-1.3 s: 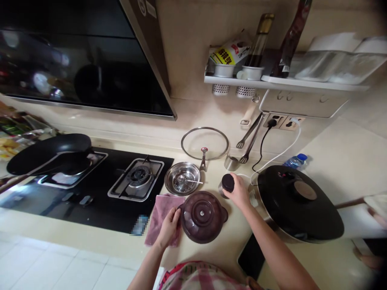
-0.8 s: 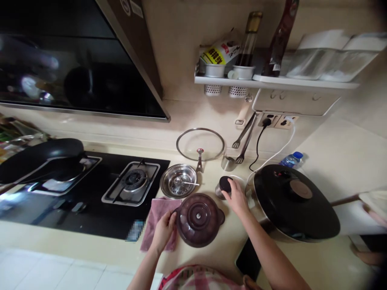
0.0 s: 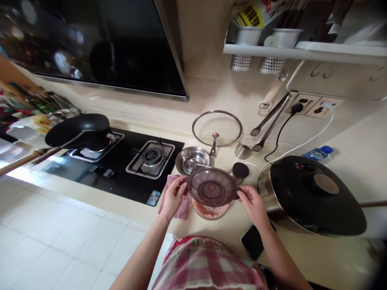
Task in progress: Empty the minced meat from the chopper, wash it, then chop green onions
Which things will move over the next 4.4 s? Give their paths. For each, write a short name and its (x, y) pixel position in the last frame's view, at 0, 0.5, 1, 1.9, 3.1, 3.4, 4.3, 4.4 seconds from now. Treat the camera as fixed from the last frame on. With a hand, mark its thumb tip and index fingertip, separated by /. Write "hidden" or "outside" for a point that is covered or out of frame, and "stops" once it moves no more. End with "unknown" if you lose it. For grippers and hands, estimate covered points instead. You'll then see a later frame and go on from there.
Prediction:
translucent purple chopper lid: (212, 188) (203, 208) (195, 204) hidden (192, 154) (193, 155) (193, 149) (190, 151)
metal spoon: (200, 165) (200, 165) (200, 165) (200, 153) (190, 155) (191, 156) (199, 161) (200, 161)
left hand: (187, 183)/(187, 178) (174, 193)/(180, 191) (173, 193)/(179, 189) unknown
right hand: (238, 193)/(238, 192) (236, 223)/(229, 225) (226, 217)/(224, 215) (204, 160)/(204, 162) (196, 161)/(194, 161) (198, 162)/(195, 162) (207, 164)/(202, 166) unknown

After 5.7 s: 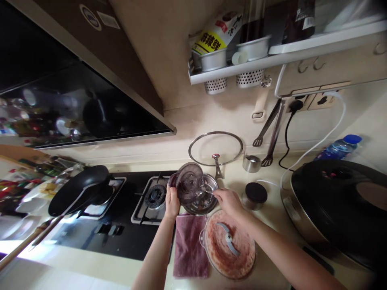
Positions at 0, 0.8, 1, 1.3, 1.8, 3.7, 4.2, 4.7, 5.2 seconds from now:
translucent purple chopper lid: (188, 183) (191, 186) (190, 188) (188, 190) (189, 188) (193, 196) (180, 205) (175, 225) (178, 253)
metal spoon: (206, 190) (206, 194) (203, 197) (209, 192) hidden (215, 192) (214, 195) (219, 195) (231, 209)
left hand: (172, 186)/(174, 176) (179, 195)/(181, 182) (179, 199)/(180, 184) (177, 200)/(177, 185) (181, 201)/(181, 185) (188, 200)/(188, 189) (159, 214)/(166, 207) (158, 239)/(163, 230) (166, 274)/(166, 287)

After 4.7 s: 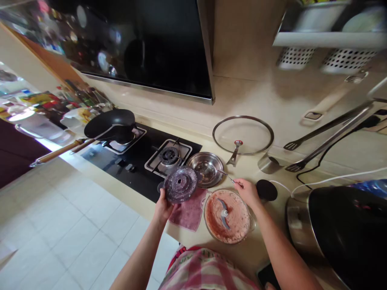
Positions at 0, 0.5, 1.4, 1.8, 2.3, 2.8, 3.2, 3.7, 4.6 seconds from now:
translucent purple chopper lid: (180, 184) (177, 206) stops
metal spoon: (229, 177) (238, 193) (247, 210) (247, 214) (249, 215) (234, 175) (212, 170) (217, 171) (212, 173)
chopper blade with white shaft: (224, 213) (224, 213) (226, 217) (227, 216) (223, 213) (206, 170) (200, 169) (200, 168) (200, 163)
left hand: (165, 189)/(170, 184) (165, 215)/(162, 223) (230, 211)/(230, 212) (232, 214)/(231, 213) (222, 207)/(220, 210) (206, 163)/(207, 164) (200, 159)/(201, 160) (198, 162)/(198, 164) (199, 156)/(197, 159)
right hand: (236, 184)/(232, 183) (243, 203)/(241, 200) (252, 220)/(247, 217) (252, 220)/(246, 218) (256, 228)/(250, 224) (241, 185)/(237, 181) (221, 174)/(216, 173) (225, 173)/(221, 173) (220, 178)/(213, 174)

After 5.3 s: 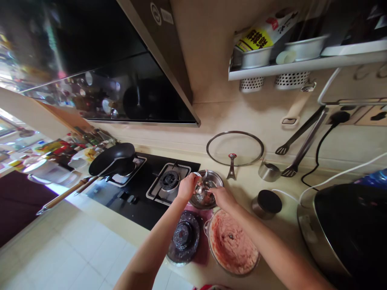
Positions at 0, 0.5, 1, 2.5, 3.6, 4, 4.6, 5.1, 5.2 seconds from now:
metal spoon: (211, 190) (211, 189) (216, 185) (213, 190) (214, 187) (214, 187) (222, 188) (205, 192) (210, 196)
left hand: (197, 177)/(196, 179) (194, 179)/(193, 181) (191, 180)/(191, 182) (186, 184)/(185, 186) (192, 183)/(193, 184) (194, 184)/(196, 185) (188, 181)/(189, 182) (193, 181)/(195, 182) (186, 182)/(189, 182)

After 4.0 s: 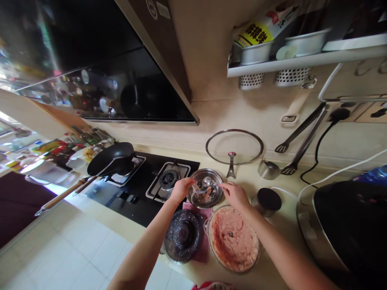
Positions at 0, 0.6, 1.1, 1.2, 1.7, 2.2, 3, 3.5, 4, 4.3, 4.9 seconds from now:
metal spoon: (214, 185) (221, 186) (205, 191) (210, 194) (214, 197) (219, 198) (254, 220) (256, 222) (249, 191) (223, 160) (215, 167)
chopper blade with white shaft: (198, 188) (195, 187) (195, 185) (193, 188) (177, 231) (175, 227) (184, 213) stops
glass chopper bowl of minced meat: (233, 238) (233, 238) (233, 238) (233, 238) (233, 238) (233, 238) (233, 237) (234, 237) (228, 221) (207, 184) (201, 173)
left hand: (194, 183)/(196, 183) (187, 180)/(189, 181) (192, 180)/(194, 181) (186, 181)/(189, 181) (169, 230)/(171, 230) (166, 224)/(167, 223) (201, 226)/(201, 228) (212, 221)/(208, 227) (201, 219)/(198, 219) (193, 192)/(185, 190) (188, 186)/(189, 189)
right hand: (224, 189)/(218, 187) (228, 190)/(223, 188) (216, 195)/(210, 196) (220, 196)/(215, 196) (223, 199)/(219, 197) (227, 200)/(223, 199) (253, 226)/(255, 231) (261, 237)/(260, 238) (249, 211)/(256, 214) (228, 178)/(233, 177) (221, 176)/(219, 177)

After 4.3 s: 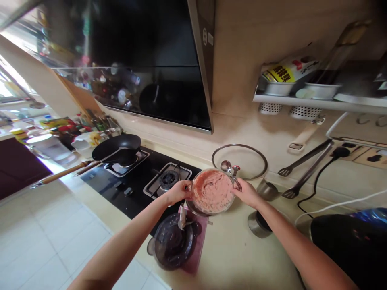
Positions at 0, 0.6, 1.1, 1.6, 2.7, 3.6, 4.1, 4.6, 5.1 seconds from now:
metal spoon: (229, 172) (218, 177) (220, 184) (221, 186) (212, 175) (207, 193) (204, 187) (201, 181) (199, 176)
glass chopper bowl of minced meat: (212, 191) (204, 180) (205, 184) (205, 181) (205, 187) (212, 198) (203, 180) (200, 170) (202, 172)
left hand: (198, 196)/(189, 193) (189, 190)/(190, 193) (190, 193)/(191, 196) (188, 190)/(191, 193) (192, 189)/(185, 191) (200, 204)/(197, 200) (191, 183)/(189, 175) (190, 174)/(187, 167) (190, 175)/(186, 168)
right hand: (232, 189)/(237, 189) (223, 187)/(220, 187) (224, 192)/(222, 193) (223, 189)/(221, 190) (224, 181)/(219, 180) (216, 195)/(210, 193) unknown

